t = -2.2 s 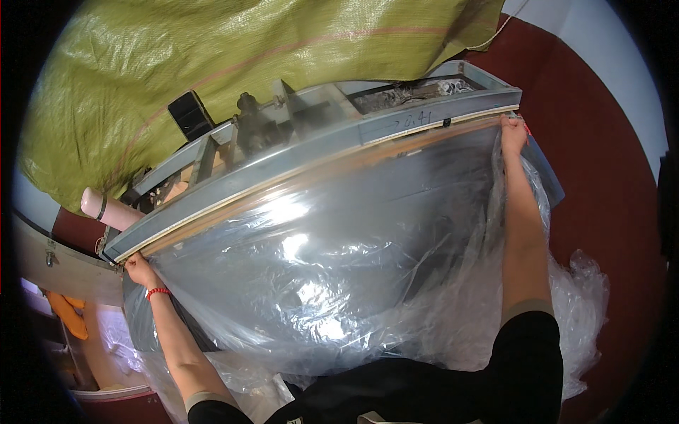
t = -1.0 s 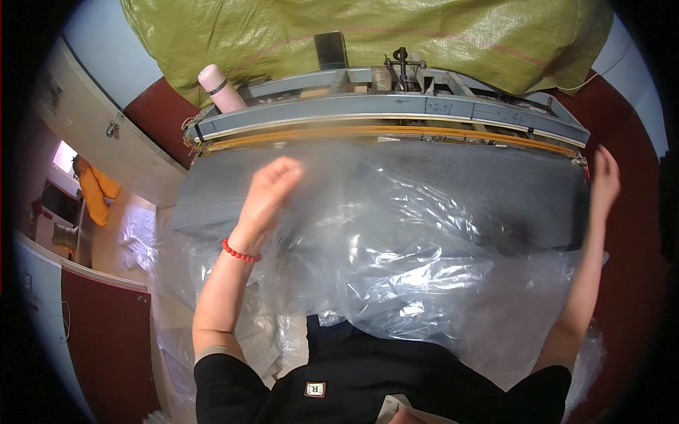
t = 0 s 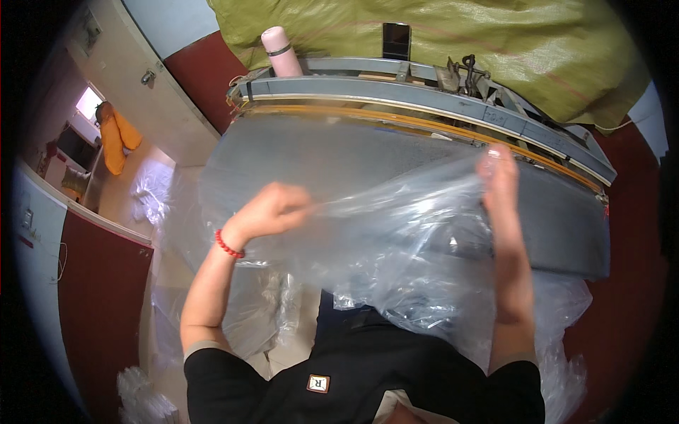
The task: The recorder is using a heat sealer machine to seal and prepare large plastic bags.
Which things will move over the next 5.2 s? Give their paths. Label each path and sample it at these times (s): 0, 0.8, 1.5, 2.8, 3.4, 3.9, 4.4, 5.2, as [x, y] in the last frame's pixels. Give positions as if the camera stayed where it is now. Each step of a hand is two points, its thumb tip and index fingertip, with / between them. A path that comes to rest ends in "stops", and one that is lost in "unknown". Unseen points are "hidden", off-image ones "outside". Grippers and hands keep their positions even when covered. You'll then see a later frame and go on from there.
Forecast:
large clear plastic bag: [398, 249] [423, 231] [460, 237] [489, 252] [476, 257] [433, 254] [415, 238] [433, 240]
left hand: [307, 214]/[304, 212] [245, 142]/[229, 132] [547, 317]/[558, 297] [526, 345]/[524, 348] [485, 367]/[506, 365] [155, 156]/[151, 143] [296, 177]/[295, 153] [356, 140]/[355, 134]
right hand: [496, 154]/[494, 151] [610, 248]/[611, 251] [606, 237]/[604, 243] [607, 239]/[606, 245] [608, 240]/[608, 244] [608, 240]/[608, 245] [607, 238]/[606, 244] [636, 268]/[634, 262]

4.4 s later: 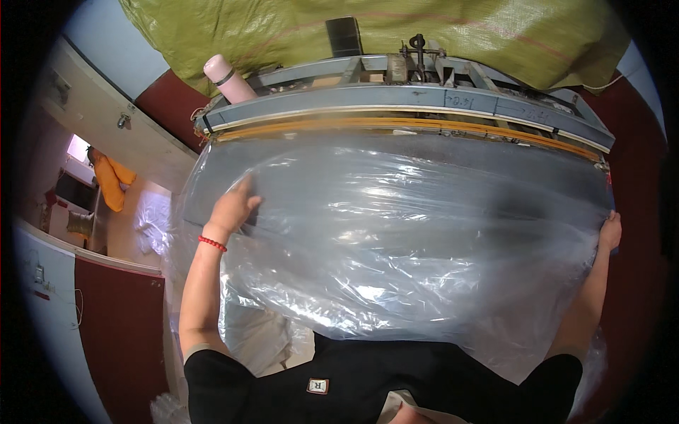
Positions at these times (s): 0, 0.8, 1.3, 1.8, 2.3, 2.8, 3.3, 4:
large clear plastic bag: [393, 244] [414, 242] [430, 224] [440, 216] [397, 228] [390, 247] [438, 266] [397, 245]
left hand: [265, 201]/[260, 177] [320, 151]/[318, 145] [264, 129]/[266, 135] [262, 125]/[262, 129] [244, 149]/[239, 148] [251, 229]/[243, 212] [311, 303]/[312, 295] [243, 170]/[237, 162]
right hand: [613, 211]/[613, 216] [648, 241]/[645, 234] [592, 160]/[590, 163] [603, 164]/[602, 166] [508, 114]/[518, 104] [559, 174]/[560, 177] [597, 211]/[599, 216] [597, 214]/[598, 218]

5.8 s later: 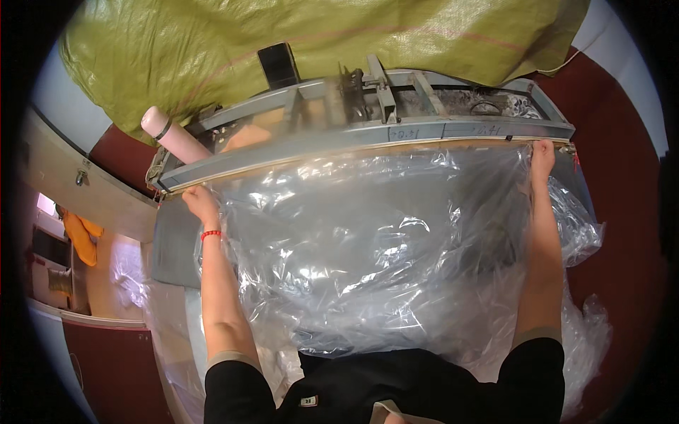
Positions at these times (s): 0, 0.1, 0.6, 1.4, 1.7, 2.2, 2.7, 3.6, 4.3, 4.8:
large clear plastic bag: [377, 249] [375, 253] [377, 287] [354, 327] [341, 331] [327, 305] [362, 259] [420, 286] [364, 296] [359, 271]
left hand: [199, 183]/[201, 188] [194, 191]/[197, 191] [213, 217]/[212, 220] [360, 330]/[353, 311] [277, 290]/[271, 281] [125, 284]/[124, 283] [186, 235]/[175, 223] [392, 339]/[398, 329] [164, 316]/[166, 301] [216, 256]/[211, 241]
right hand: [535, 141]/[536, 144] [533, 141]/[534, 144] [567, 227]/[566, 239] [292, 219]/[292, 226] [380, 178]/[368, 190] [583, 160]/[577, 155] [585, 198]/[586, 204] [582, 194]/[583, 200] stops

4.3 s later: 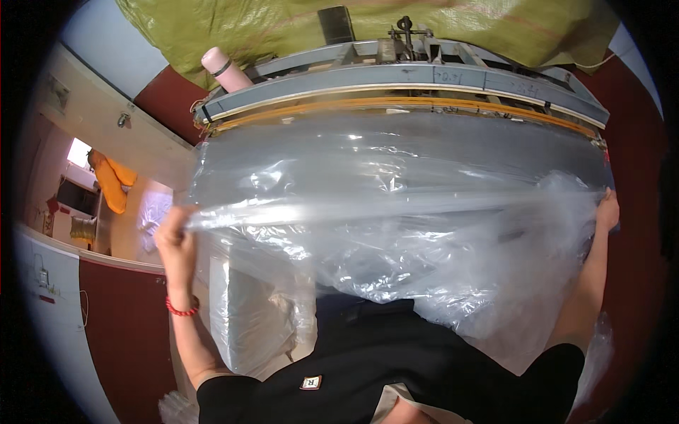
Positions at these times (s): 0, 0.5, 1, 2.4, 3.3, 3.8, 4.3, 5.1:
large clear plastic bag: [393, 233] [390, 214] [400, 222] [424, 191] [363, 209] [461, 234] [450, 233] [431, 228]
left hand: [189, 230]/[194, 213] [252, 184]/[250, 171] [307, 177]/[301, 150] [248, 118]/[248, 125] [190, 172]/[190, 174] [298, 211]/[289, 182] [324, 221]/[319, 194] [316, 176]/[311, 154]
right hand: [608, 186]/[610, 192] [610, 185]/[610, 190] [612, 187]/[612, 193] [586, 131]/[587, 135] [433, 123]/[439, 129] [595, 189]/[596, 194] stops

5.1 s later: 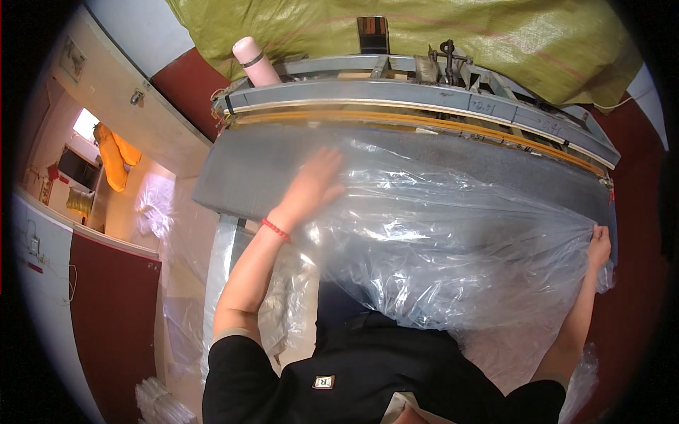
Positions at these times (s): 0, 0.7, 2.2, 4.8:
large clear plastic bag: [446, 249] [456, 234] [497, 248] [418, 354]
left hand: [342, 185]/[340, 162] [314, 134]/[309, 136] [321, 235]/[322, 233] [246, 244]/[240, 235]
right hand: [598, 225]/[600, 231] [603, 217]/[601, 221] [548, 314]/[543, 312] [614, 319]/[633, 308]

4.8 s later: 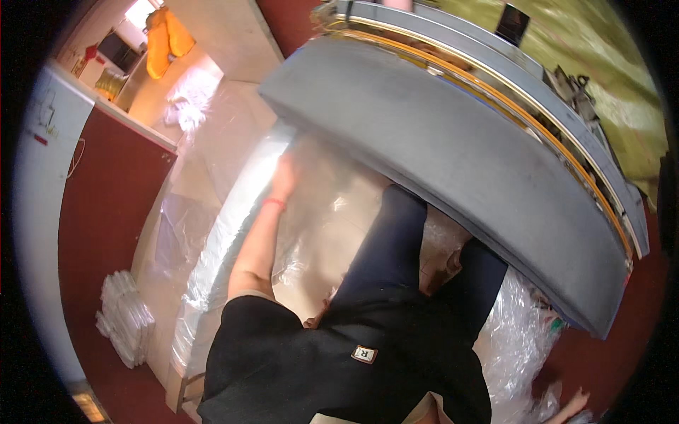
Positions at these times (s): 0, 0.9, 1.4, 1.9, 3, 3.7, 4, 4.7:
clear plastic film length: [260, 185] [246, 201] [330, 178] [413, 231] [508, 209] [362, 182] [329, 205] [331, 205]
left hand: [296, 165]/[292, 154] [230, 162]/[236, 155] [506, 202]/[496, 190] [299, 136]/[311, 128] [311, 70]/[305, 58] [266, 145]/[260, 133] [209, 274]/[198, 274] [215, 274]/[208, 276]
right hand: [582, 386]/[599, 385] [553, 210]/[554, 202] [505, 295]/[509, 282] [615, 356]/[617, 351] [606, 284]/[614, 283] [619, 267]/[623, 264] [622, 226]/[628, 222] [612, 213]/[621, 205]

